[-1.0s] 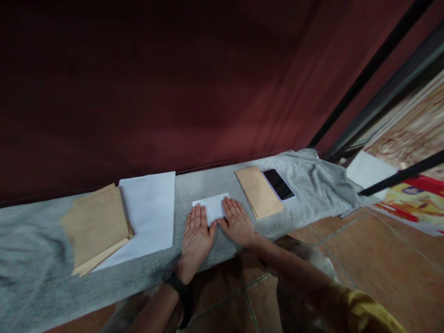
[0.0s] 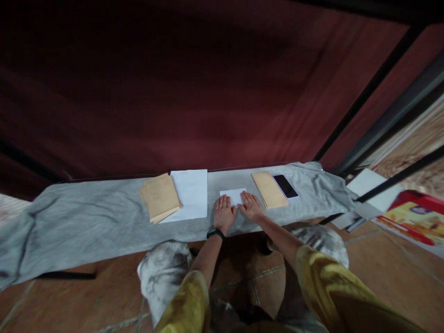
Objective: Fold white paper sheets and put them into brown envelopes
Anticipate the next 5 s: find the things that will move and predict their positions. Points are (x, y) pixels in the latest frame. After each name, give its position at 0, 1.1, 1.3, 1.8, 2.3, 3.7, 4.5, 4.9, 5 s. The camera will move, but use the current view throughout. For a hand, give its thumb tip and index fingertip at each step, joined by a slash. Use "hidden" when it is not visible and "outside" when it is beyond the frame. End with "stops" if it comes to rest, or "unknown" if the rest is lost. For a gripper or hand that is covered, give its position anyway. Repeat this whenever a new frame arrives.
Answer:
left hand: (234, 208)/(228, 198) (233, 208)/(228, 198) (233, 208)/(228, 198) (233, 208)/(228, 198) (229, 209)/(227, 198) (239, 211)/(237, 201) (244, 223)/(241, 209) (237, 218)/(234, 206) (235, 211)/(234, 199)
right hand: (239, 206)/(242, 195) (239, 206)/(241, 195) (240, 206)/(240, 195) (242, 204)/(241, 195) (233, 201)/(233, 193) (244, 215)/(244, 203) (246, 217)/(245, 205) (246, 212)/(246, 200) (240, 206)/(239, 196)

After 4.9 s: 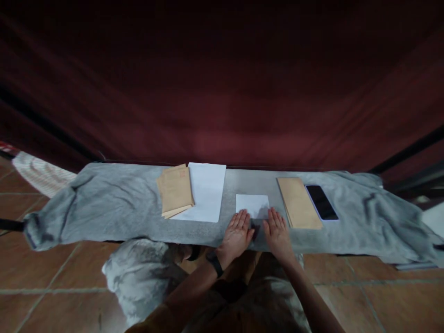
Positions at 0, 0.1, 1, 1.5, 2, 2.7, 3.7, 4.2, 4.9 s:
folded white paper sheet: (253, 206) (253, 206) (250, 210) (245, 244) (247, 213) (249, 209) stops
left hand: (252, 230)/(251, 214) (250, 221)/(252, 207) (232, 208)/(230, 198) (244, 225)/(252, 229) (233, 211)/(231, 208) (236, 212)/(241, 200) (246, 216)/(244, 202) (247, 221)/(251, 205) (256, 243)/(253, 220)
right hand: (264, 225)/(266, 210) (257, 216)/(258, 203) (261, 201)/(255, 201) (253, 222)/(251, 222) (267, 210)/(258, 211) (263, 214)/(262, 206) (256, 217)/(260, 204) (248, 221)/(248, 206) (260, 229)/(264, 213)

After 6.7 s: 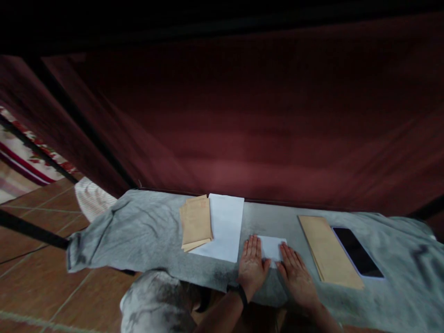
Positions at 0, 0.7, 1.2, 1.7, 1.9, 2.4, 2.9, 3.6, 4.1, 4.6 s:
left hand: (267, 261)/(259, 239) (258, 263)/(256, 243) (260, 262)/(258, 243) (265, 264)/(259, 243) (265, 264)/(259, 243) (264, 264)/(260, 245) (267, 269)/(268, 251) (266, 263)/(264, 245) (266, 259)/(270, 240) (270, 263)/(263, 241)
right hand: (278, 267)/(281, 248) (275, 267)/(269, 251) (274, 263)/(273, 247) (274, 266)/(271, 250) (275, 266)/(272, 250) (274, 264)/(274, 249) (274, 263)/(276, 246) (279, 268)/(286, 250) (271, 254)/(268, 240) (282, 260)/(287, 243)

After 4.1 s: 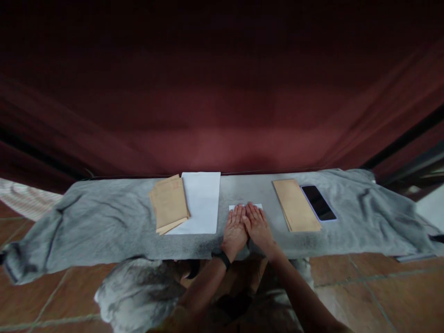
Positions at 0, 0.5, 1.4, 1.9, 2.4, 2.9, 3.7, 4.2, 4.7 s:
left hand: (243, 225)/(246, 209) (247, 228)/(239, 210) (244, 228)/(236, 211) (247, 235)/(245, 218) (244, 239)/(247, 222) (242, 240)/(236, 222) (243, 221)/(239, 207) (238, 221)/(232, 208) (230, 218)/(228, 212)
right hand: (247, 220)/(244, 209) (257, 223)/(262, 208) (256, 235)/(261, 218) (260, 234)/(264, 218) (248, 235)/(250, 219) (260, 233)/(264, 218) (251, 219)/(255, 206) (259, 220)/(265, 207) (248, 232)/(252, 218)

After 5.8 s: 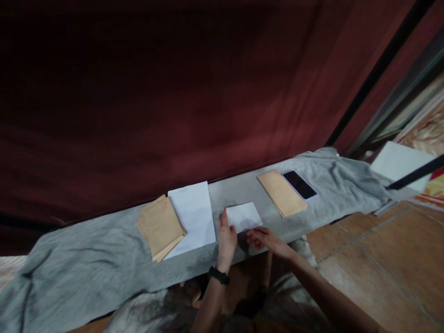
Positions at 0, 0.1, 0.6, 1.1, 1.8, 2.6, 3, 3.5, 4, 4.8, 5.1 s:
left hand: (230, 228)/(226, 210) (230, 228)/(228, 211) (243, 228)/(240, 212) (245, 228)/(233, 214) (246, 228)/(236, 214) (255, 218)/(244, 206) (247, 220)/(234, 209) (238, 222)/(230, 210) (237, 224)/(232, 210) (242, 221)/(228, 211) (238, 221)/(226, 211)
right hand: (250, 229)/(248, 234) (253, 226)/(249, 229) (250, 229)/(248, 216) (252, 225)/(253, 211) (248, 220)/(248, 207) (255, 220)/(253, 205) (252, 220)/(254, 205) (249, 219)/(249, 205) (243, 223)/(241, 210) (253, 220)/(253, 206) (255, 220)/(255, 206)

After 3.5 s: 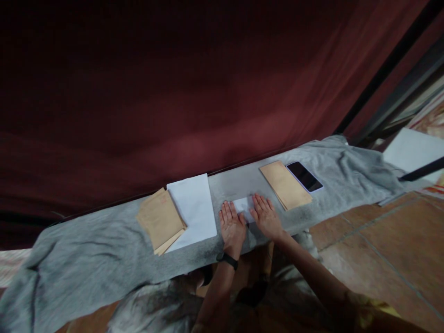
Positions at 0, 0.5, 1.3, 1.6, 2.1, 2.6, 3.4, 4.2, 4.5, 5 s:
left hand: (240, 215)/(231, 203) (238, 217)/(233, 203) (243, 214)/(229, 204) (240, 214)/(227, 205) (237, 216)/(226, 206) (261, 220)/(253, 206) (241, 225)/(236, 210) (240, 229)/(228, 216) (243, 219)/(237, 205) (243, 214)/(235, 202)
right hand: (251, 212)/(251, 198) (245, 216)/(243, 203) (254, 213)/(255, 199) (257, 213)/(257, 199) (261, 211)/(261, 199) (263, 211)/(261, 200) (249, 225)/(246, 211) (257, 219)/(257, 205) (254, 214)/(252, 201) (250, 211)/(250, 198)

